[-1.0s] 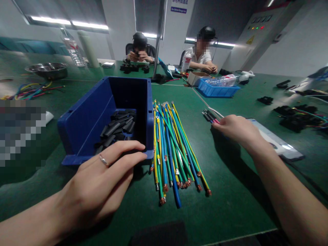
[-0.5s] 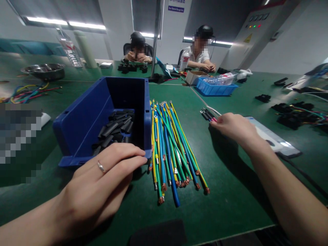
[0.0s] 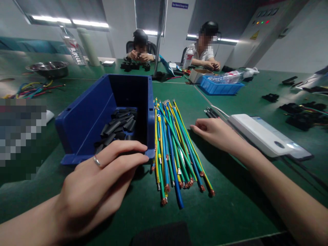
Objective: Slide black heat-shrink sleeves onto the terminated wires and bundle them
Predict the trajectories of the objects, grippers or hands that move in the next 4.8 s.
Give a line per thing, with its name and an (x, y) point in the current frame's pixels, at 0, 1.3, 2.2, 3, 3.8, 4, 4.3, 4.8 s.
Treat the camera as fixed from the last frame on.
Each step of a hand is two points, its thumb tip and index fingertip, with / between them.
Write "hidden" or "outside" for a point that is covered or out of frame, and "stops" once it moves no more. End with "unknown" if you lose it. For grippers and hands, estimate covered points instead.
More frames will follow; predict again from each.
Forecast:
left hand: (131, 164)/(146, 158) (125, 168)/(148, 168) (126, 167)/(149, 168) (127, 168)/(149, 169) (129, 169)/(149, 167) (128, 168)/(149, 168) (128, 168)/(149, 166) (126, 171)/(151, 168)
right hand: (191, 127)/(198, 135) (171, 152)/(169, 153) (178, 150)/(173, 153) (179, 154)/(173, 160) (177, 155)/(168, 155) (177, 154)/(167, 155) (177, 151)/(167, 147) (178, 155)/(166, 153)

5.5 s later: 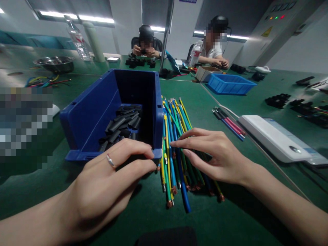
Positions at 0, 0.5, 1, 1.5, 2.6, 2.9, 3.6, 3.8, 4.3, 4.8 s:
blue wire with ring terminal: (170, 145) (170, 145) (170, 145) (170, 145) (170, 145) (170, 145) (170, 145) (170, 146) (177, 140) (209, 119)
right hand: (186, 152)/(171, 148) (187, 157)/(170, 153) (189, 161)/(170, 155) (190, 163)/(172, 158) (189, 160)/(176, 158) (186, 156)/(175, 153) (181, 155)/(171, 155) (182, 154)/(172, 156) (189, 148)/(180, 152) (217, 123)/(218, 118)

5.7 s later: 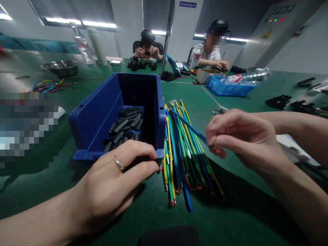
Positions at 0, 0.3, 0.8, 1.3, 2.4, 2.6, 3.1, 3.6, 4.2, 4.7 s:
blue wire with ring terminal: (200, 135) (182, 140) (185, 147) (194, 154) (212, 147) (204, 146) (200, 146) (205, 147) (204, 146) (207, 139)
left hand: (140, 169)/(159, 168) (140, 169)/(158, 169) (142, 169)/(159, 168) (141, 168)/(160, 167) (141, 165)/(159, 161) (141, 164)/(158, 160) (141, 162)/(159, 160) (145, 161)/(156, 160) (150, 161)/(158, 154) (145, 165)/(157, 164)
right hand: (212, 143)/(213, 134) (192, 178)/(195, 171) (205, 203)/(201, 191) (237, 228)/(209, 201) (263, 179)/(231, 158) (251, 188)/(220, 167) (240, 189)/(231, 170) (213, 155)/(218, 155) (194, 145)/(199, 142) (196, 132)/(202, 138)

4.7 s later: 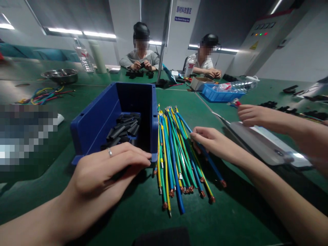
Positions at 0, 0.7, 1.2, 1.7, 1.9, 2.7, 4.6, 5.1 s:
blue wire with ring terminal: (198, 143) (202, 127) (212, 132) (205, 129) (202, 130) (201, 134) hidden hidden
bunch of short red and blue wires: (237, 103) (237, 103) (209, 120) (192, 123) stops
left hand: (139, 169)/(150, 167) (139, 165)/(150, 164) (137, 166)/(148, 165) (138, 165)/(149, 165) (138, 165)/(148, 165) (133, 151)/(141, 139) unknown
right hand: (189, 137)/(195, 143) (195, 124)/(200, 134) (205, 122)/(210, 132) (198, 119)/(197, 130) (197, 120)/(195, 132) (193, 137)/(189, 139) (223, 106)/(227, 102) unknown

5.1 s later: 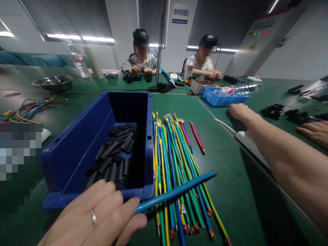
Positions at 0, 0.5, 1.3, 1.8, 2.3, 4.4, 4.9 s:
blue wire with ring terminal: hidden (163, 200) (140, 229) (194, 195) (188, 195) (176, 209) (183, 207)
black heat-shrink sleeve: hidden (179, 48) hidden hidden (109, 227) (114, 230) (117, 229)

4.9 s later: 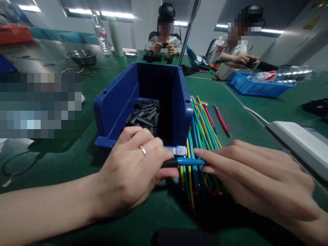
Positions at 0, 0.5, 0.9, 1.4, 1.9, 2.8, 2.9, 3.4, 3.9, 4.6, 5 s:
blue wire with ring terminal: (228, 160) (231, 159) (237, 163) (229, 165) (222, 154) (229, 158) (229, 158) (230, 164) (231, 165) (235, 165) (237, 168)
black heat-shrink sleeve: (168, 163) (170, 162) (172, 162) (170, 172) (176, 152) (179, 155) (180, 157) (184, 173) stops
left hand: (177, 173)/(169, 163) (177, 170)/(166, 164) (173, 162)/(165, 165) (177, 172)/(162, 174) (173, 169)/(160, 154) (165, 161)/(161, 164) (164, 162)/(162, 166) (168, 180)/(163, 191) (170, 181)/(165, 190) (169, 184)/(170, 184) (172, 183)/(170, 183)
right hand: (207, 160)/(193, 156) (216, 163)/(197, 157) (209, 162)/(197, 158) (203, 165)/(195, 162) (213, 154)/(204, 149) (208, 157)/(199, 154) (209, 157)/(199, 154) (210, 167)/(193, 163) (211, 166)/(194, 162) (211, 168)/(196, 162) (212, 175)/(196, 162)

